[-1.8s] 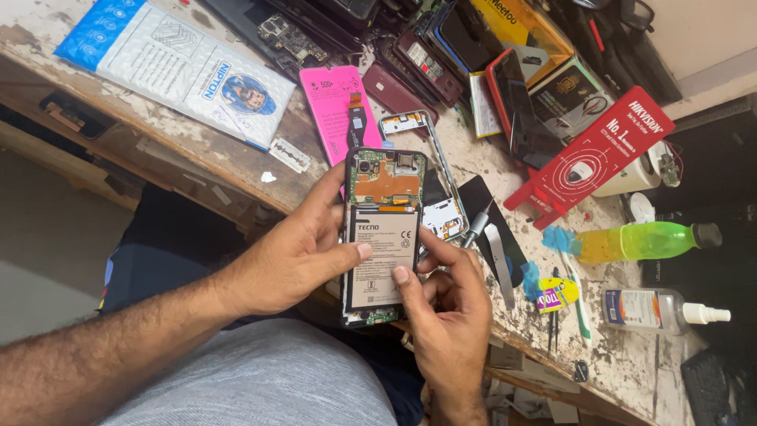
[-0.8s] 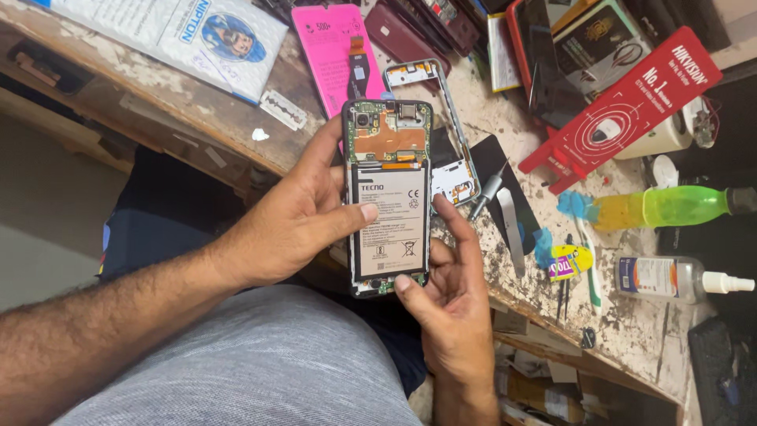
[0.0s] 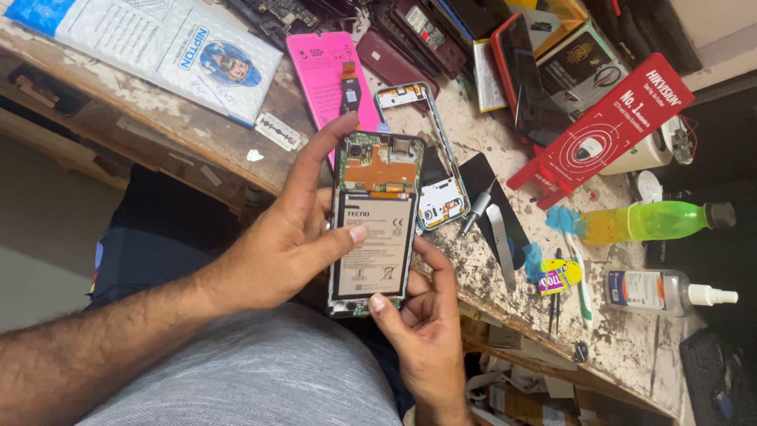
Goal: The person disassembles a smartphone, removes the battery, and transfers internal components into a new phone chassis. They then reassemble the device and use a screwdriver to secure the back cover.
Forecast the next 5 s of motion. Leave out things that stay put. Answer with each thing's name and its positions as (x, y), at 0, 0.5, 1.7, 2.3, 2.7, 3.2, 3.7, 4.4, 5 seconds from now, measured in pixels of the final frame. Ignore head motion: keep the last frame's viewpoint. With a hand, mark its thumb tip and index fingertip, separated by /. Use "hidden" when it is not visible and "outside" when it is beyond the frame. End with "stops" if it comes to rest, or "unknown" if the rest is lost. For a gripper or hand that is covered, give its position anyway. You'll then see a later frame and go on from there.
opened smartphone with Tecno battery: (374, 225) (374, 248) (377, 256) (370, 259) (368, 262) (361, 260) (351, 252) (337, 264) (282, 186)
left hand: (362, 238)/(352, 120) (357, 266)/(368, 149) (355, 275)/(373, 168) (354, 271)/(374, 161) (353, 273)/(384, 158) (343, 272)/(380, 155) (346, 254)/(357, 163) (351, 248)/(363, 196) (278, 162)/(279, 116)
right hand: (377, 299)/(413, 240) (412, 234)/(430, 201) (417, 236)/(426, 217) (405, 233)/(434, 192) (397, 234)/(430, 187) (394, 234)/(420, 174) (399, 222)/(424, 173) (374, 264)/(374, 232) (455, 225)/(484, 191)

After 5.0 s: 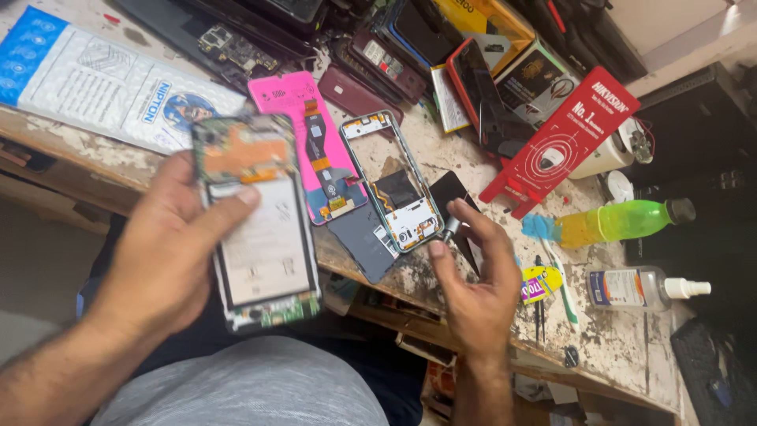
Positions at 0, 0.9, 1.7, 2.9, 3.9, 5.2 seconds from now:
opened smartphone with Tecno battery: (257, 222) (215, 214) (261, 210) (302, 228) (289, 188) (149, 127)
teal phone mid-frame: (392, 181) (390, 171) (481, 148) (451, 148) (494, 154) (270, 51)
left hand: (250, 201)/(249, 156) (199, 197)/(197, 137) (249, 196)/(240, 127) (296, 211)/(293, 137) (281, 179)/(298, 128) (145, 68)/(182, 77)
right hand: (431, 243)/(455, 208) (383, 216)/(421, 163) (532, 161)/(486, 143) (483, 200)/(483, 167) (508, 198)/(514, 174) (599, 179)/(662, 143)

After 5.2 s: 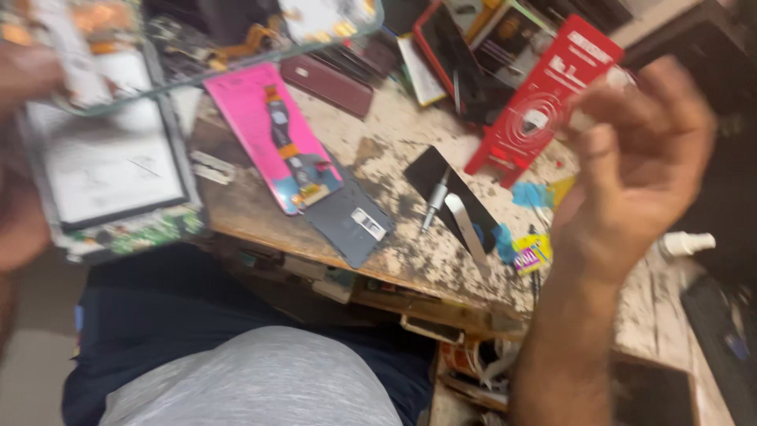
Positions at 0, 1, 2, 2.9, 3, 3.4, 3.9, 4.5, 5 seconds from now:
opened smartphone with Tecno battery: (101, 130) (336, 226) (306, 177) (262, 146) stops
teal phone mid-frame: (213, 35) (513, 146) (498, 170) (506, 165) (507, 165) (504, 165) stops
left hand: (83, 68)/(130, 75) (327, 180)/(361, 193) (258, 145)/(241, 74) (171, 112)/(175, 45) (174, 113)/(178, 46) (163, 114)/(174, 43) (168, 111)/(176, 45) (157, 106)/(180, 50) (150, 100)/(177, 48)
right hand: (579, 135)/(644, 89) (495, 206)/(533, 104) (560, 201)/(482, 148) (562, 194)/(484, 148) (562, 195)/(483, 148) (560, 195)/(481, 145) (556, 196)/(479, 148) (557, 196)/(481, 148) (555, 196)/(487, 146)

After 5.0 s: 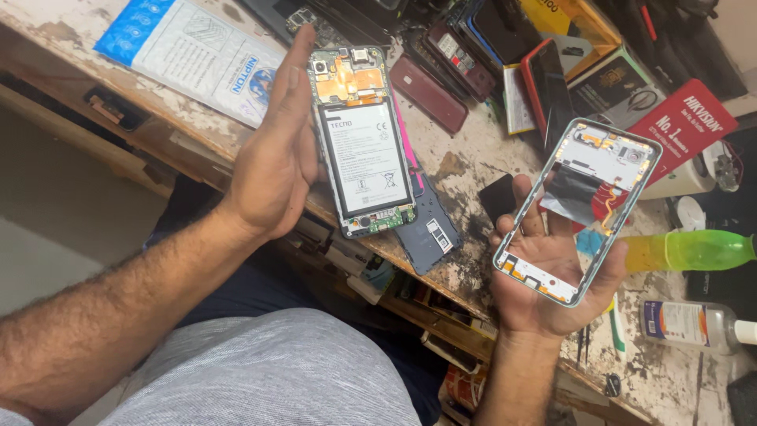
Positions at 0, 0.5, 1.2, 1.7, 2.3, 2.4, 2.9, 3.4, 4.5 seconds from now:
opened smartphone with Tecno battery: (362, 141) (360, 140) (343, 129) (273, 80) (161, 46) (144, 47) (127, 70) (129, 85) (213, 149)
teal phone mid-frame: (577, 212) (575, 210) (564, 210) (584, 217) (489, 167) (476, 169) stops
pink-backed phone screen with flex cable: (407, 148) (407, 148) (407, 148) (407, 148) (407, 148) (407, 148) (357, 122) (419, 102) (229, 51)
left hand: (290, 81)/(308, 37) (283, 83)/(301, 37) (266, 82)/(312, 32) (221, 56)/outside (75, 20)/outside (55, 30)/outside (42, 66)/outside (58, 79)/outside (207, 165)/(130, 40)
right hand: (631, 252)/(566, 187) (627, 248)/(553, 191) (620, 251)/(538, 184) (635, 259)/(564, 195) (459, 197)/(522, 152) (452, 195)/(508, 154) (359, 170)/(413, 99) (459, 126)/(455, 90) (457, 194)/(513, 144)

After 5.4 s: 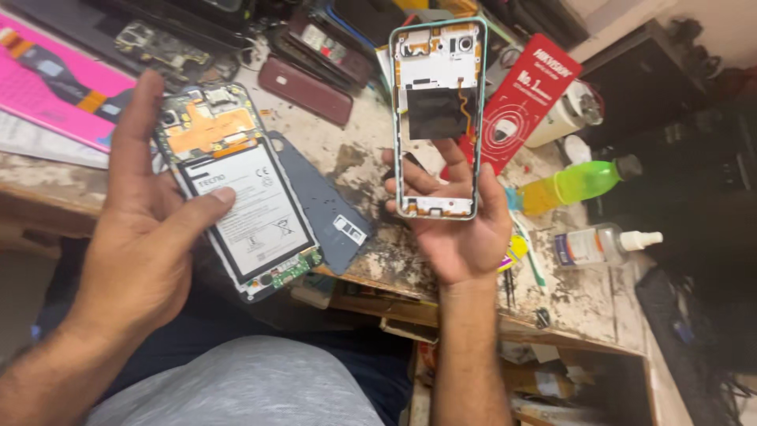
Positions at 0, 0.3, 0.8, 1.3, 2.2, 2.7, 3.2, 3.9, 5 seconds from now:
opened smartphone with Tecno battery: (237, 192) (237, 188) (251, 184) (256, 183) (259, 186) (264, 185) (274, 196) (280, 196) (292, 198)
teal phone mid-frame: (438, 120) (445, 136) (445, 141) (450, 142) (445, 151) (442, 147) (283, 178) (287, 186) (308, 168)
left hand: (224, 202)/(150, 78) (225, 198)/(154, 72) (240, 195)/(161, 72) (239, 186)/(163, 69) (245, 200)/(143, 67) (252, 199)/(166, 81) (256, 189)/(203, 100) (262, 191)/(208, 104) (201, 173)/(232, 115)
right hand: (490, 170)/(438, 137) (500, 178)/(453, 142) (504, 181)/(456, 147) (510, 184)/(458, 142) (501, 185)/(452, 150) (482, 185)/(456, 136) (299, 242)/(308, 172) (286, 242)/(282, 175) (314, 216)/(304, 159)

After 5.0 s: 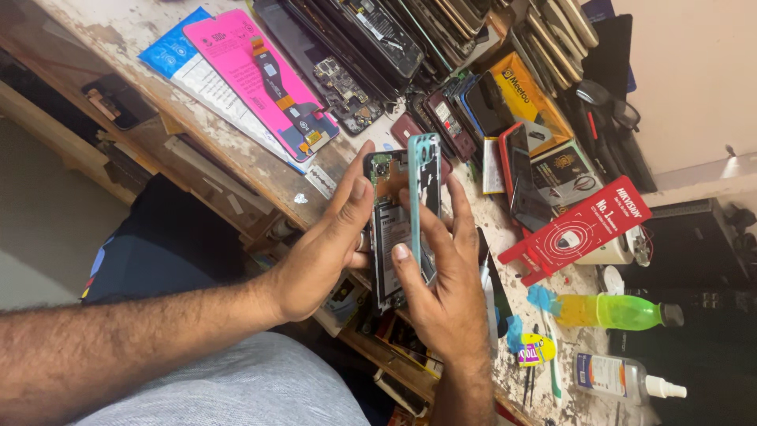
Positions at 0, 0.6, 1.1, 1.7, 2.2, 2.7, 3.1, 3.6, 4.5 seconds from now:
left hand: (352, 186)/(365, 146) (350, 189)/(364, 148) (354, 189)/(368, 150) (361, 194)/(369, 151) (368, 208)/(370, 152) (359, 202)/(364, 152) (362, 197)/(364, 152) (357, 184)/(378, 149) (357, 179)/(382, 153)
right hand: (398, 251)/(409, 202) (398, 258)/(407, 206) (397, 256)/(405, 206) (395, 261)/(404, 212) (392, 269)/(401, 217) (386, 261)/(395, 212) (383, 260)/(393, 211) (389, 256)/(405, 210) (418, 249)/(422, 205)

